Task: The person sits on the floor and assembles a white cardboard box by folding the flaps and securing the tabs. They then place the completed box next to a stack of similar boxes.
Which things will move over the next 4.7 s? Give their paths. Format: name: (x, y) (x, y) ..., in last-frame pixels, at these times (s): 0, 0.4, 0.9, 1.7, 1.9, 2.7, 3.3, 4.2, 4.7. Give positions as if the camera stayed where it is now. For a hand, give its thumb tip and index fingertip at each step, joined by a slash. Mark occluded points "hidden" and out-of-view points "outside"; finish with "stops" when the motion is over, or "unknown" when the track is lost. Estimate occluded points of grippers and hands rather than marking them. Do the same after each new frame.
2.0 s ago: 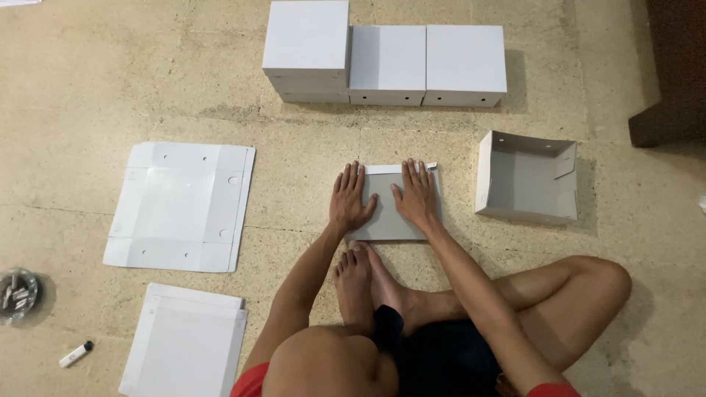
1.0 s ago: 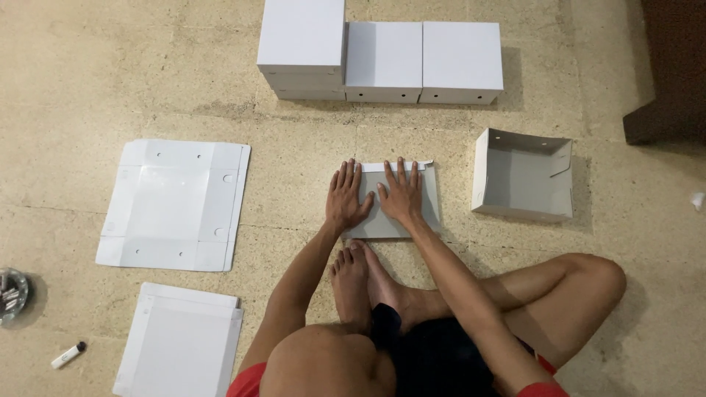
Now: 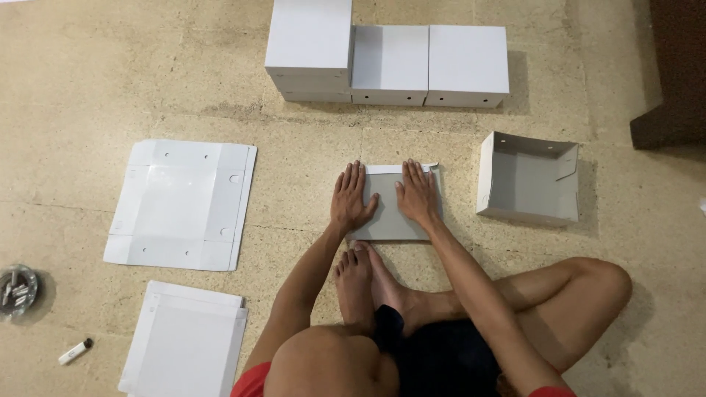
right hand: (396, 182)/(404, 164) (396, 183)/(404, 164) (362, 185)/(368, 170) (397, 183)/(405, 166) (391, 182)/(403, 165) (379, 182)/(387, 166) (400, 183)/(410, 166) (375, 186)/(377, 168) (403, 184)/(410, 166)

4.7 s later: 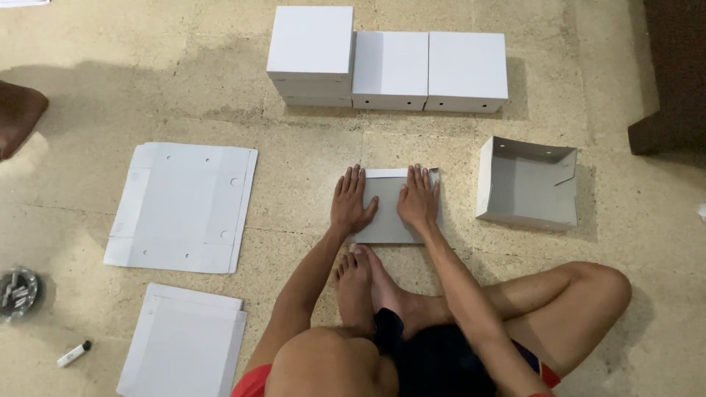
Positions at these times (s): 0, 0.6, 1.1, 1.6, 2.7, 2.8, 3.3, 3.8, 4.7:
right hand: (404, 187)/(411, 169) (363, 186)/(370, 172) (406, 186)/(415, 167) (383, 185)/(396, 167) (396, 189)/(406, 171) (392, 189)/(404, 171) (364, 186)/(368, 172) (406, 188)/(411, 169) (369, 188)/(370, 173)

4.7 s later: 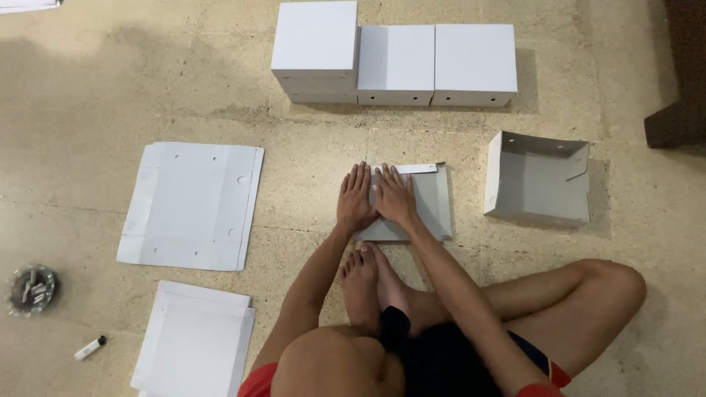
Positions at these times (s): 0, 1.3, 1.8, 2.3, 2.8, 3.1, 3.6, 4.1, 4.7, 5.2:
shallow white and grey cardboard box lid: (402, 202) (401, 204) (404, 204) (408, 189) (417, 194) (407, 197) (399, 196) stops
left hand: (381, 199)/(370, 168) (382, 196)/(369, 169) (375, 179)/(372, 170) (359, 173)/(358, 175) (370, 209)/(366, 208) (404, 182)/(405, 170) (439, 159)/(439, 159) (437, 165)/(439, 162) (435, 168)/(437, 167) (436, 171)/(438, 170)
right hand: (375, 184)/(376, 169) (398, 183)/(403, 168) (437, 200)/(448, 189) (455, 202)/(466, 195) (455, 183)/(466, 163) (445, 180)/(459, 166) (445, 176)/(447, 168) (445, 172)/(442, 175) stops

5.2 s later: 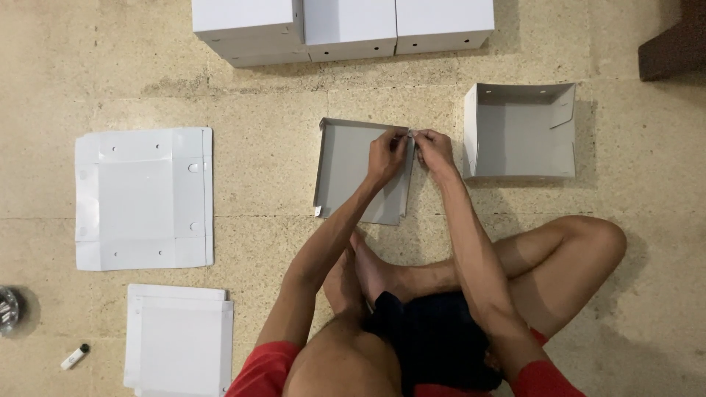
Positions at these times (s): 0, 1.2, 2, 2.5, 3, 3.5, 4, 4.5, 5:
shallow white and grey cardboard box lid: (364, 171) (362, 171) (361, 170) (357, 148) (370, 157) (387, 173) (388, 174) (386, 171) (383, 167)
left hand: (406, 137)/(409, 134) (407, 141)/(411, 136) (417, 144)/(411, 140) (412, 162)/(416, 162) (389, 210)/(391, 212) (354, 222)/(352, 210) (352, 220)/(349, 222) (348, 216)/(348, 221) (347, 215)/(346, 219)
right hand: (414, 134)/(409, 140) (413, 138)/(409, 142) (421, 149)/(416, 145) (428, 182)/(420, 174) (441, 214)/(434, 207) (439, 203)/(445, 192) (438, 212)/(438, 214) (436, 208)/(439, 214) (435, 207)/(436, 198)

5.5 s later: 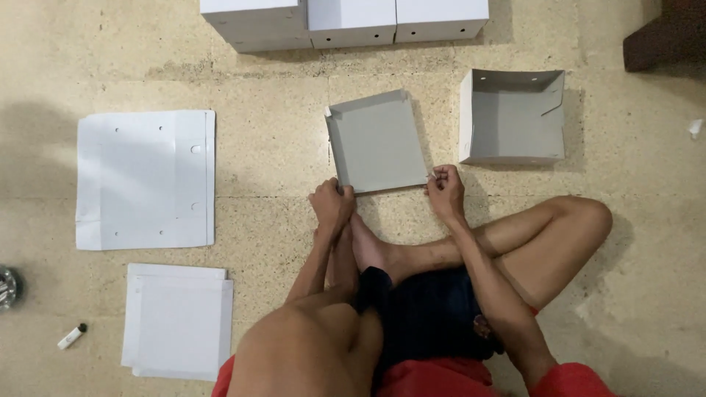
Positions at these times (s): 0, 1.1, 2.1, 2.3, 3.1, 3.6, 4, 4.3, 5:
shallow white and grey cardboard box lid: (376, 142) (379, 147) (375, 145) (377, 144) (375, 147) (382, 142) (379, 138) (367, 133) (366, 132)
left hand: (346, 189)/(342, 194) (347, 189)/(342, 194) (346, 190)/(342, 195) (348, 190)/(343, 196) (364, 186)/(356, 169) (413, 198)/(409, 192) (407, 189)/(406, 186) (399, 178)/(398, 177) (398, 180)/(402, 172)
right hand: (432, 178)/(435, 172) (429, 181)/(434, 183) (425, 178)/(433, 176) (426, 175)/(430, 176) (418, 183)/(424, 186) (417, 181)/(423, 191) (420, 179)/(418, 191) (409, 172)/(406, 179) (406, 172)/(403, 176)

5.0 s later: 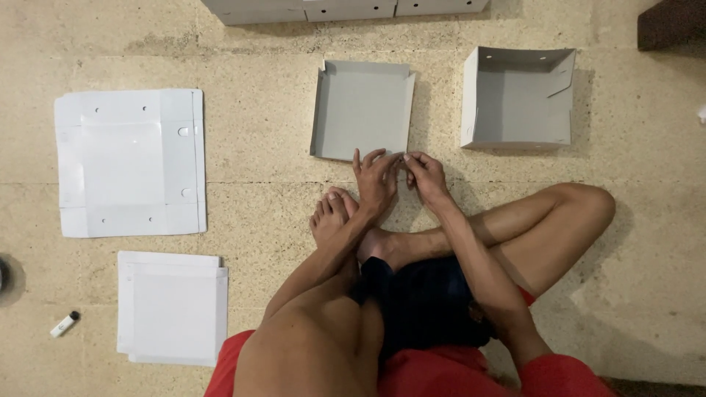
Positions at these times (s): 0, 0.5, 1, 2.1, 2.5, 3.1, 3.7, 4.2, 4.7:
shallow white and grey cardboard box lid: (363, 112) (358, 119) (358, 119) (356, 121) (361, 126) (369, 133) stops
left hand: (396, 164)/(400, 155) (399, 166)/(402, 159) (400, 166)/(402, 160) (397, 171)/(398, 164) (348, 163)/(335, 144) (330, 179)/(326, 187) stops
right hand: (404, 156)/(401, 160) (405, 157)/(402, 164) (404, 159)/(402, 168) (403, 161)/(404, 164) (408, 168)/(411, 172) (413, 172)/(422, 185) stops

